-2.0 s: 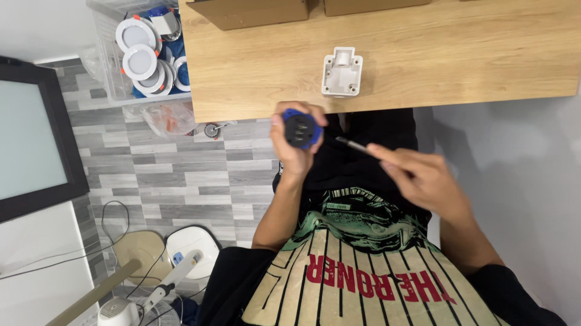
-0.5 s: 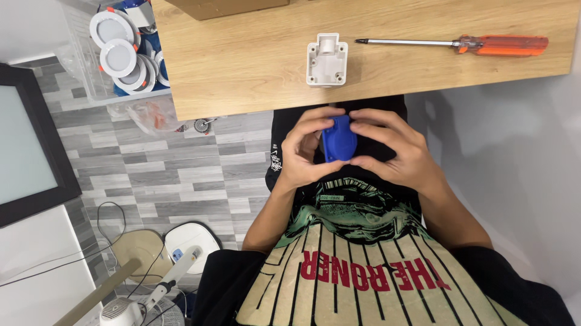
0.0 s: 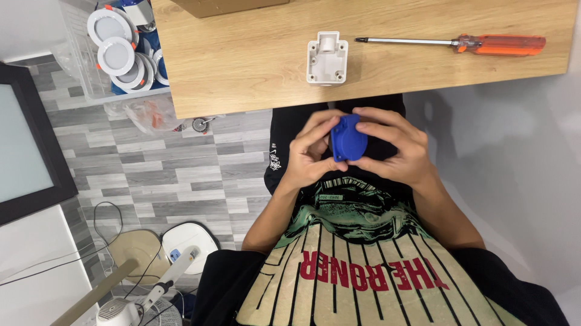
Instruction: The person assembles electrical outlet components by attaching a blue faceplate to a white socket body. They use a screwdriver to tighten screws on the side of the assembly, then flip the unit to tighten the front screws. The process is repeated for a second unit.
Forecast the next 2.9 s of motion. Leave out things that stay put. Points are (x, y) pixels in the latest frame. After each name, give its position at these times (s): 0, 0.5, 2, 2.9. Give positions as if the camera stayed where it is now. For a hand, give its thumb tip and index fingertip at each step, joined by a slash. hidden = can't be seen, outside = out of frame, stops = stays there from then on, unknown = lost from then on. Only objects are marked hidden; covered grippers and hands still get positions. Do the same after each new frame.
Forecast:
blue socket faceplate with black insert: (348, 139) (337, 145) (335, 174) (341, 176)
left hand: (349, 170)/(339, 119) (315, 142)/(346, 120) (316, 162)/(351, 139) (361, 199)/(349, 163)
right hand: (351, 164)/(359, 129) (338, 166)/(343, 148) (331, 197)/(341, 175) (368, 179)/(366, 153)

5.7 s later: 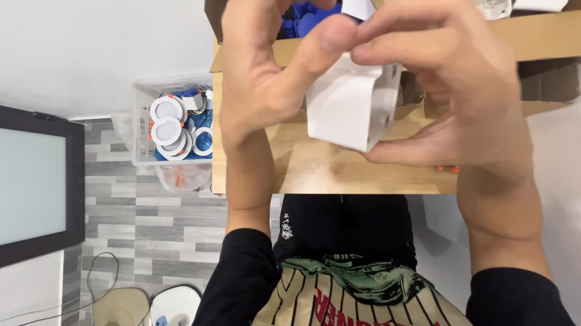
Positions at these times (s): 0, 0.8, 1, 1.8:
empty white socket body: (352, 101) (366, 60) (368, 49) (418, 28)
left hand: (340, 25)/(333, 9) (368, 104)/outside (370, 79)/outside (361, 119)/outside
right hand: (341, 140)/(371, 52) (381, 153)/outside (386, 160)/outside (385, 84)/outside

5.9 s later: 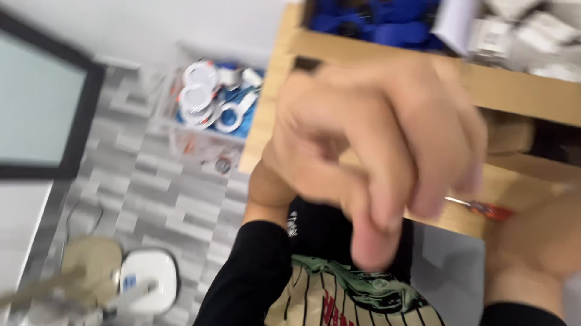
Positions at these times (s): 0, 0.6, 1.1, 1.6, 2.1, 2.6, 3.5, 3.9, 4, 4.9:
assembled white socket with blue faceplate: hidden (258, 81) (258, 81) (267, 80) (208, 100) (358, 197) (391, 186) (387, 187) (386, 189) (388, 193)

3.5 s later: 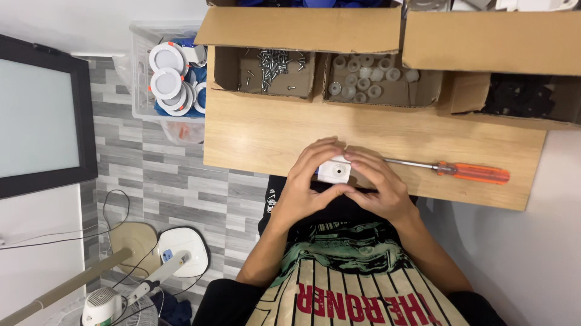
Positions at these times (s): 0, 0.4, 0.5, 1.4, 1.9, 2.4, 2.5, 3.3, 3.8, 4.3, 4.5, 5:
orange-handled screwdriver: (434, 167) (434, 167) (434, 167) (434, 167) (434, 167) (434, 167) (434, 167) (434, 167) (440, 173) (435, 195) (430, 196) (423, 197)
assembled white socket with blue faceplate: (333, 170) (332, 171) (332, 172) (332, 177) (336, 172) (333, 168) (331, 170) (329, 183) (314, 158) (327, 156) stops
left hand: (357, 190)/(344, 160) (352, 188)/(334, 175) (352, 189)/(340, 172) (346, 188)/(332, 186) (353, 184)/(346, 173) (340, 182)/(340, 168) (341, 176)/(340, 163) (325, 192)/(340, 196) (312, 182)/(328, 154) (348, 182)/(328, 151) stops
right hand: (337, 185)/(350, 167) (338, 182)/(350, 169) (338, 182)/(352, 168) (333, 187)/(348, 170) (336, 185)/(349, 167) (333, 183)/(346, 165) (332, 183)/(346, 165) (420, 191)/(447, 178) (454, 189)/(478, 181) (465, 214)/(480, 205) (458, 212)/(475, 206) (454, 216)/(459, 201)

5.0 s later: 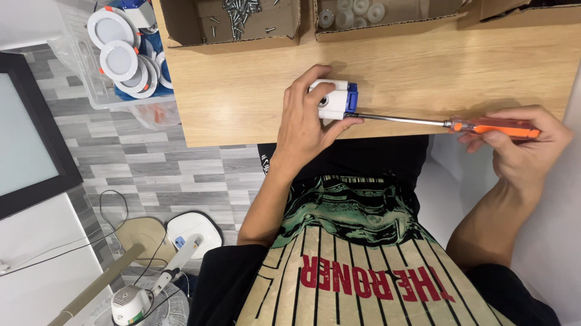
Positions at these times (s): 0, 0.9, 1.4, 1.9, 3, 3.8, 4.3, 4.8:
right hand: (491, 139)/(492, 120) (489, 120)/(484, 114) (493, 124)/(484, 116) (488, 135)/(486, 113) (463, 150)/(488, 123) (491, 126)/(479, 124) (502, 140)/(492, 118) (472, 143)/(498, 126)

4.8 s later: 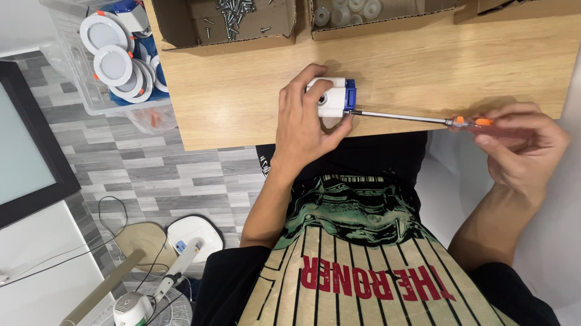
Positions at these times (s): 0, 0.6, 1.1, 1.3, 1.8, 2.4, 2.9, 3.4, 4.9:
orange-handled screwdriver: (448, 122) (450, 125) (453, 124) (462, 124) (472, 131) (466, 119) (463, 118) (451, 121) (441, 122)
left hand: (354, 118)/(331, 88) (354, 118)/(331, 88) (354, 117)/(332, 86) (360, 129)/(337, 103) (320, 106)/(329, 112) (345, 117)/(331, 75) (349, 127)/(344, 97) (344, 126)/(343, 104) (355, 123)/(347, 101)
right hand: (472, 137)/(499, 119) (469, 141)/(495, 124) (470, 141)/(495, 133) (480, 143)/(508, 139) (496, 150)/(526, 149) (530, 128)/(531, 115) (525, 122)/(529, 115) (509, 122)/(512, 116) (480, 134)/(489, 117)

